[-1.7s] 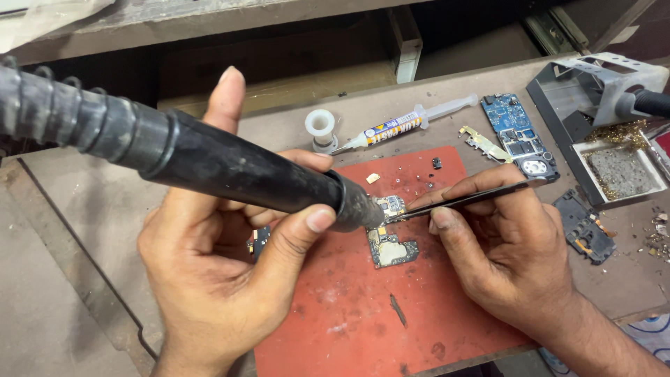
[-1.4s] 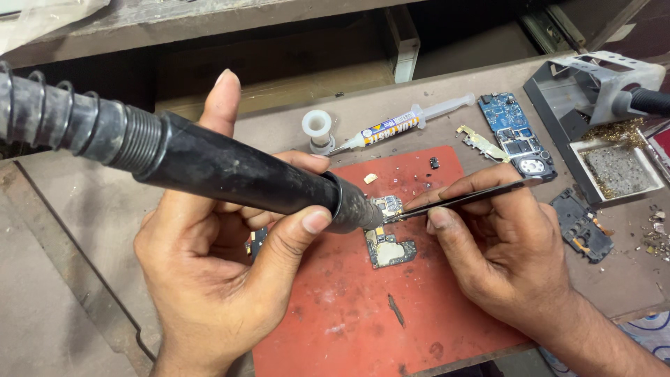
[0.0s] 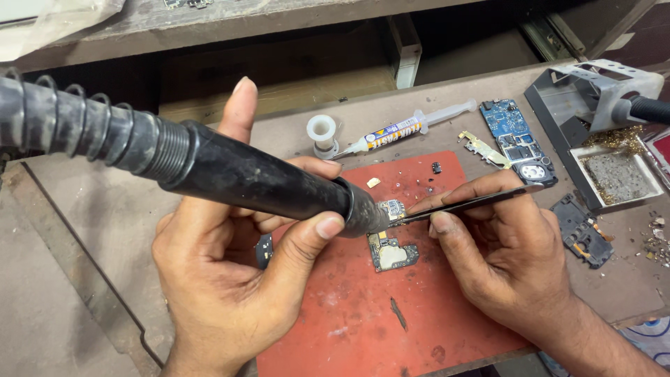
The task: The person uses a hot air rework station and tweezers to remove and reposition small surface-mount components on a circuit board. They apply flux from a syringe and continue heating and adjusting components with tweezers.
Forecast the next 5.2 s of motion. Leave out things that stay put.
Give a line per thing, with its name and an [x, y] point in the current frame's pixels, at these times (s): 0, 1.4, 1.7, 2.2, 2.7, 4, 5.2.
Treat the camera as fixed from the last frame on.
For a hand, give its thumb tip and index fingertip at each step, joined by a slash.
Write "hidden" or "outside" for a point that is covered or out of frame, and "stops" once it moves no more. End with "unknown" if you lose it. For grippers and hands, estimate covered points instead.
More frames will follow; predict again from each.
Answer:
left hand: [334, 208]/[279, 125] [327, 207]/[243, 100] [323, 214]/[244, 109] [318, 204]/[234, 103] [320, 200]/[234, 94] [320, 200]/[235, 91] [327, 202]/[239, 88]

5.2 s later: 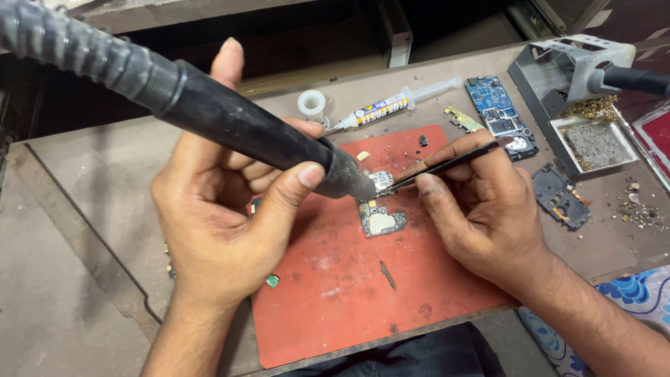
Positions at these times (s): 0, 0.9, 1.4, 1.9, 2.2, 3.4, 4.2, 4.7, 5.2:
black hot air gun handpiece: [256, 133] [249, 132] [242, 131] [231, 133] [228, 131] [201, 132] [206, 128] stops
metal tweezers: [443, 167] [444, 167] [450, 166] [466, 155] [466, 155] [468, 157] [467, 208] [457, 212] [502, 190]
left hand: [311, 157]/[225, 48] [304, 156]/[215, 52] [297, 153]/[205, 54] [292, 157]/[193, 56] [292, 153]/[190, 54] [271, 146]/[159, 53] [271, 140]/[157, 42] [274, 143]/[165, 47] [274, 142]/[164, 52]
right hand: [425, 181]/[437, 163] [426, 183]/[439, 166] [430, 180]/[441, 164] [441, 169]/[455, 150] [441, 170]/[456, 147] [442, 172]/[454, 150] [441, 225]/[444, 202] [438, 226]/[443, 210] [470, 213]/[482, 186]

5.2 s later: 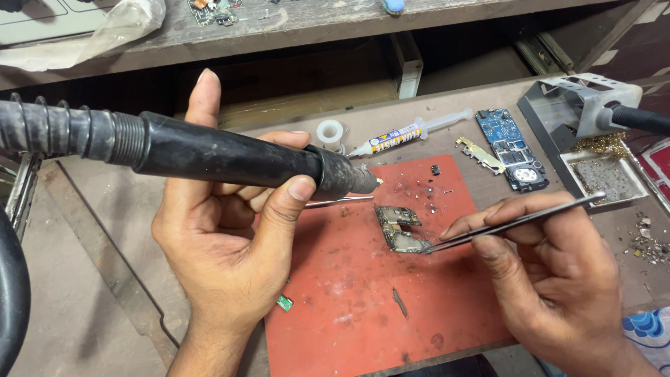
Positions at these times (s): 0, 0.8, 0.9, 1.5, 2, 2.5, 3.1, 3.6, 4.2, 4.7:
black hot air gun handpiece: [245, 159] [237, 159] [238, 158] [236, 159] [239, 161] [246, 165] [251, 164] [283, 175] [304, 181] [298, 179]
metal tweezers: [515, 222] [489, 199] [500, 185] [496, 183] [503, 170] [500, 176] [499, 182] [500, 179] [489, 177] [462, 196]
left hand: [302, 175]/[209, 94] [295, 168]/[202, 92] [295, 170]/[205, 96] [295, 171]/[204, 97] [298, 173]/[207, 97] [305, 178]/[214, 100] [309, 177]/[219, 100] [332, 195]/[260, 100] [344, 205]/[280, 108] [340, 203]/[272, 108]
right hand: [484, 242]/[496, 217] [491, 206]/[487, 192] [494, 197]/[492, 188] [482, 198]/[490, 188] [485, 190]/[494, 165] [483, 196]/[491, 176] [481, 200]/[491, 179] [480, 199]/[490, 177] [481, 187]/[490, 174] [474, 181]/[484, 170]

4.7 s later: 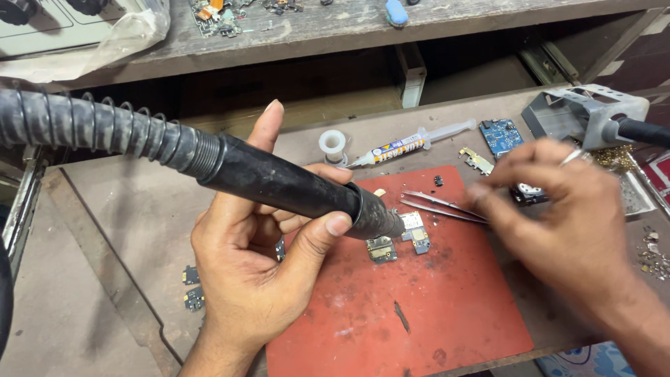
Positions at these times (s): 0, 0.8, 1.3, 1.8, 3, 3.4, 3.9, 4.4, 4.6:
flux paste syringe: [412, 143] [476, 104] [527, 117] [538, 94] [538, 105] [542, 111] [521, 183] [513, 191] [513, 193]
right hand: [475, 191]/[484, 180] [475, 122]/[481, 83] [553, 136]/[563, 93] [559, 94]/[603, 32] [519, 121]/[618, 24] [522, 134]/[644, 30] [504, 194]/[615, 111] [499, 204]/[596, 130] [499, 205]/[600, 131]

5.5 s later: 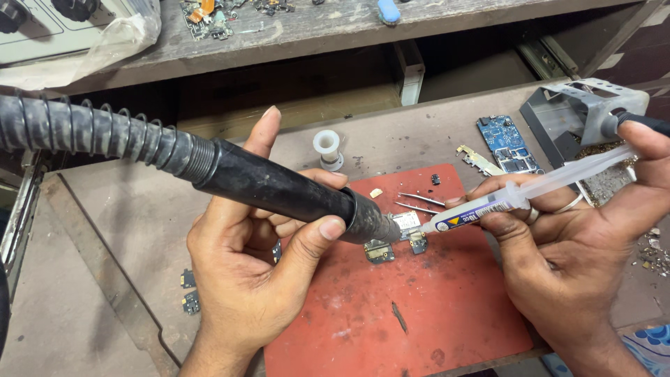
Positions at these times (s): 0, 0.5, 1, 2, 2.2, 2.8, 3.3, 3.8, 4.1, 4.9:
black hot air gun handpiece: [291, 193] [288, 193] [290, 191] [302, 198] [302, 198] [301, 197] [303, 198] [304, 197] [301, 197] [298, 196]
flux paste syringe: [513, 196] [509, 202] [515, 199] [530, 206] [534, 205] [545, 205] [545, 206] [535, 209] [533, 215] [523, 218]
left hand: [334, 219]/[269, 122] [333, 218]/[268, 122] [337, 218]/[268, 120] [343, 224]/[283, 124] [345, 225]/[283, 126] [344, 224]/[283, 125] [346, 225]/[284, 126] [344, 223]/[285, 127] [341, 222]/[282, 125] [341, 222]/[280, 125]
right hand: [500, 210]/[582, 145] [497, 214]/[592, 150] [493, 213]/[558, 155] [510, 224]/[534, 196] [507, 224]/[509, 202] [515, 221]/[513, 203] [514, 222]/[517, 202] [504, 225]/[508, 200] [506, 227]/[524, 199] [498, 230]/[521, 204]

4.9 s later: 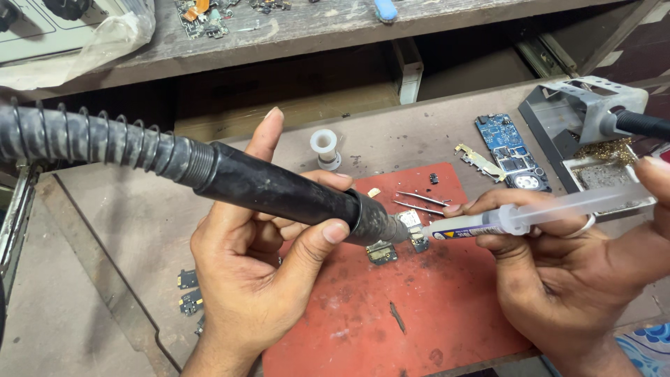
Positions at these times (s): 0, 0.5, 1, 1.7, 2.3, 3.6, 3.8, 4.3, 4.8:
metal tweezers: [429, 204] [429, 204] [429, 204] [429, 204] [429, 204] [454, 211] [458, 212] [524, 197] [504, 177]
flux paste syringe: [521, 217] [521, 215] [536, 210] [545, 213] [569, 209] [405, 149] stops
right hand: [497, 228]/[519, 202] [493, 229]/[517, 195] [506, 215]/[564, 174] [512, 218]/[515, 209] [530, 210]/[531, 191] [457, 206]/[463, 189] [467, 227]/[470, 203] [521, 202]/[519, 185] [497, 185]/[492, 172]

